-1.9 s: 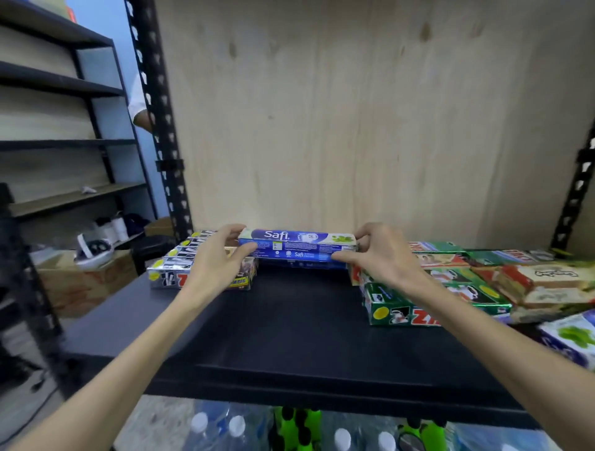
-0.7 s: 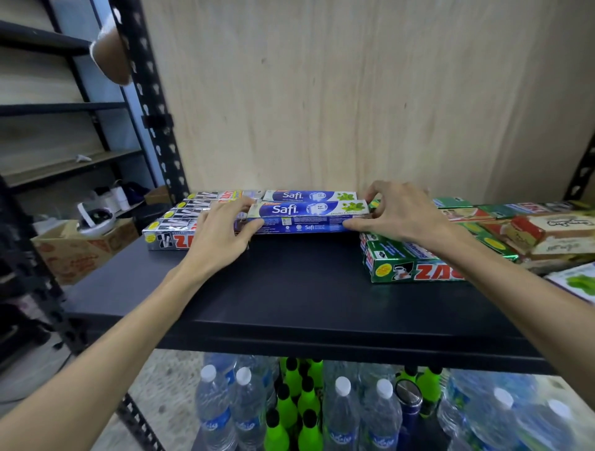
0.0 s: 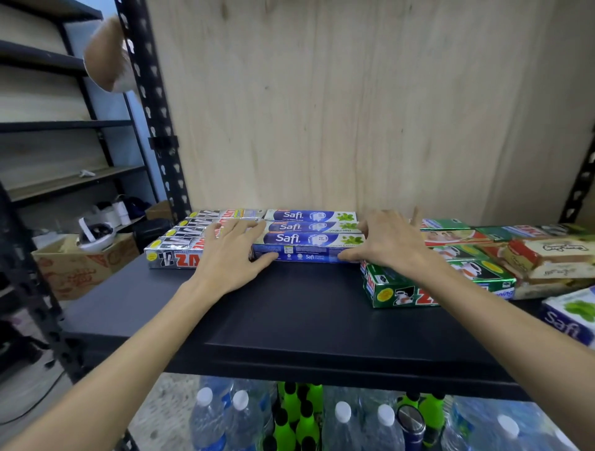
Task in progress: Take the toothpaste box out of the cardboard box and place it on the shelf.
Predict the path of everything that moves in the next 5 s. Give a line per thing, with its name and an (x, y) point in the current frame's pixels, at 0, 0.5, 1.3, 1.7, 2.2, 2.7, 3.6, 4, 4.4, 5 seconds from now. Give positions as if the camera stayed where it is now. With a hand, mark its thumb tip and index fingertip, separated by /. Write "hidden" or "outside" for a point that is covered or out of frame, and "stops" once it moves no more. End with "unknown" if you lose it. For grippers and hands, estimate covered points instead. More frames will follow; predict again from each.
blue Safi toothpaste box: (574, 314) (574, 314) (574, 314) (574, 314) (574, 314) (567, 295) (419, 300) (342, 307) (281, 298) (262, 305)
left hand: (274, 250)/(263, 225) (276, 240)/(269, 218) (280, 248)/(265, 228) (293, 246)/(279, 223) (409, 300)/(382, 263) (523, 343)/(496, 299) (375, 320)/(374, 292) (293, 323)/(289, 297) (250, 329)/(223, 300) (229, 372)/(237, 311)
right hand: (342, 253)/(371, 243) (336, 247)/(366, 236) (334, 244)/(354, 219) (346, 232)/(360, 223) (496, 286)/(511, 255) (552, 342)/(581, 306) (512, 338)/(528, 296) (417, 357)/(430, 306) (303, 363)/(328, 321) (297, 316)/(302, 274)

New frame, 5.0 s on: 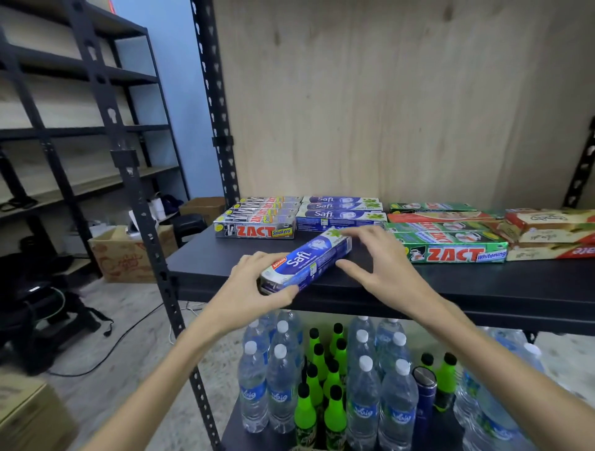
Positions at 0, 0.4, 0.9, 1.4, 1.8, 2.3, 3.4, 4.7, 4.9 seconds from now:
blue Safi toothpaste box: (308, 260) (324, 249) (337, 234) (342, 234) (339, 231) stops
green Zact toothpaste box: (430, 207) (430, 207) (430, 207) (430, 207) (430, 207) (430, 207) (430, 207) (417, 204) (416, 204)
left hand: (296, 289)/(296, 255) (292, 259)/(288, 235) (304, 239)/(299, 217) (310, 236)/(308, 220) (309, 233)/(303, 205) (318, 235)/(306, 206) (370, 211)/(355, 187) (392, 207)/(381, 197) (393, 205)/(382, 198)
right hand: (338, 260)/(341, 233) (351, 248)/(362, 227) (360, 236)/(375, 218) (369, 228)/(382, 216) (362, 228)/(376, 208) (362, 227)/(371, 206) (409, 207)/(422, 183) (440, 201)/(443, 187) (439, 202)/(444, 187)

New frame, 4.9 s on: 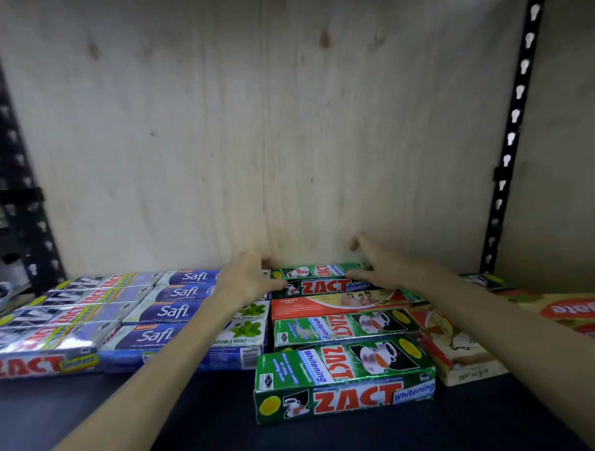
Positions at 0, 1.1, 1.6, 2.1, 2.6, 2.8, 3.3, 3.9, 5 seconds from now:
green Zact toothpaste box: (345, 378) (345, 378) (340, 390) outside outside outside outside (331, 292) (324, 286)
left hand: (288, 281)/(275, 270) (313, 342)/(313, 339) (308, 429)/(300, 367) outside/(229, 423) outside outside outside (275, 300)/(265, 265) (287, 285)/(285, 275)
right hand: (345, 274)/(349, 253) (352, 275)/(358, 285) (376, 397)/(368, 358) outside/(354, 413) outside outside outside/(338, 378) (374, 300)/(383, 257) (361, 282)/(363, 270)

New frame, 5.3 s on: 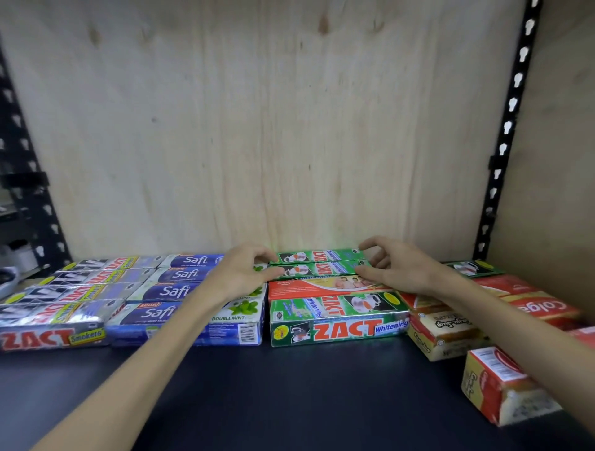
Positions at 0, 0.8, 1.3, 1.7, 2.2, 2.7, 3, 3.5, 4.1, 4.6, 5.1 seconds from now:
green Zact toothpaste box: (338, 317) (344, 316) (362, 328) (365, 349) (299, 429) outside outside outside hidden hidden outside
red Colgate toothpaste box: (327, 286) (332, 287) (346, 292) (339, 306) (291, 348) (183, 371) (192, 373) (197, 384) stops
left hand: (284, 269)/(279, 258) (331, 333)/(307, 277) (354, 353)/(323, 292) (357, 378)/(322, 296) outside/(248, 350) outside/(109, 389) outside/(70, 436) outside unknown
right hand: (354, 268)/(357, 246) (369, 328)/(366, 276) (394, 334)/(385, 271) (398, 353)/(378, 275) (343, 428)/(336, 319) outside/(221, 383) outside/(207, 418) outside unknown

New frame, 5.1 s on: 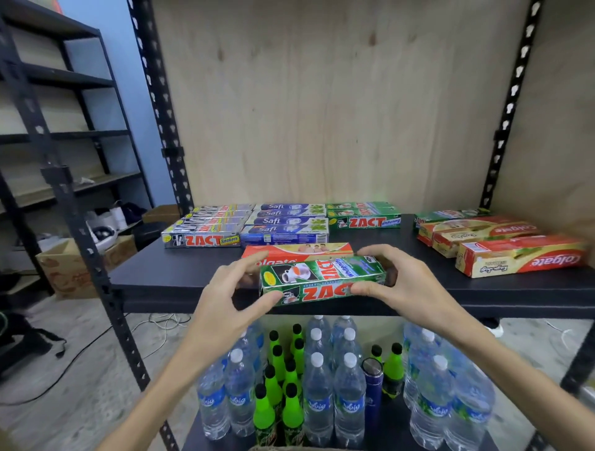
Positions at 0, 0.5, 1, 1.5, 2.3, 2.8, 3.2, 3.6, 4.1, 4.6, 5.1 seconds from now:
green Zact toothpaste box: (322, 278) (374, 204) (370, 217) (371, 218) stops
green Zact toothpaste box: (454, 216) (454, 216) (454, 216) (454, 216) (450, 213) (456, 194) (428, 203) (426, 248) (386, 261) (359, 260) (367, 271)
left hand: (277, 296)/(270, 255) (344, 210)/(335, 199) (342, 223)/(338, 210) (341, 229)/(341, 213) (436, 216)/(427, 209) (434, 190)/(424, 184) (393, 196)/(386, 187) (380, 250)/(373, 233) (339, 259)/(341, 241) (323, 259)/(316, 235) (387, 292)/(353, 271)
right hand: (353, 290)/(359, 253) (392, 214)/(404, 195) (388, 228)/(397, 213) (386, 231)/(394, 198) (476, 205)/(485, 201) (473, 191)/(489, 176) (450, 207)/(467, 195) (452, 254)/(463, 219) (407, 270)/(430, 241) (398, 260)/(403, 250) (414, 274)/(393, 274)

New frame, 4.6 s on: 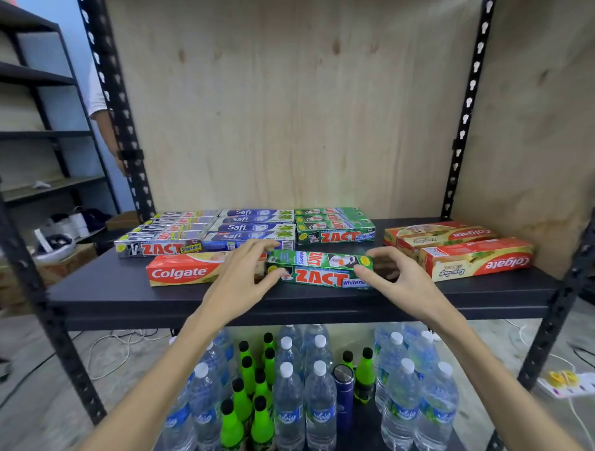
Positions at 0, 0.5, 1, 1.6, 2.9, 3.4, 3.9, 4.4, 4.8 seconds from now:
green Zact toothpaste box: (320, 269) (326, 281) (338, 275) (351, 247) (338, 236) (348, 235) stops
red Colgate toothpaste box: (428, 231) (428, 231) (428, 231) (428, 231) (428, 231) (428, 231) (431, 223) (421, 219) (414, 215)
left hand: (285, 268)/(279, 244) (346, 302)/(314, 280) (335, 296)/(313, 275) (327, 255)/(322, 229) (309, 249)/(296, 214) (361, 231)/(350, 211) (409, 227)/(406, 219) (391, 215)/(392, 209) (380, 202)/(374, 208)
right hand: (358, 268)/(365, 257) (375, 282)/(354, 282) (367, 276)/(368, 245) (374, 252)/(387, 231) (359, 240)/(370, 212) (417, 214)/(435, 219) (454, 224)/(428, 221) (451, 216)/(440, 209) (434, 221)/(434, 203)

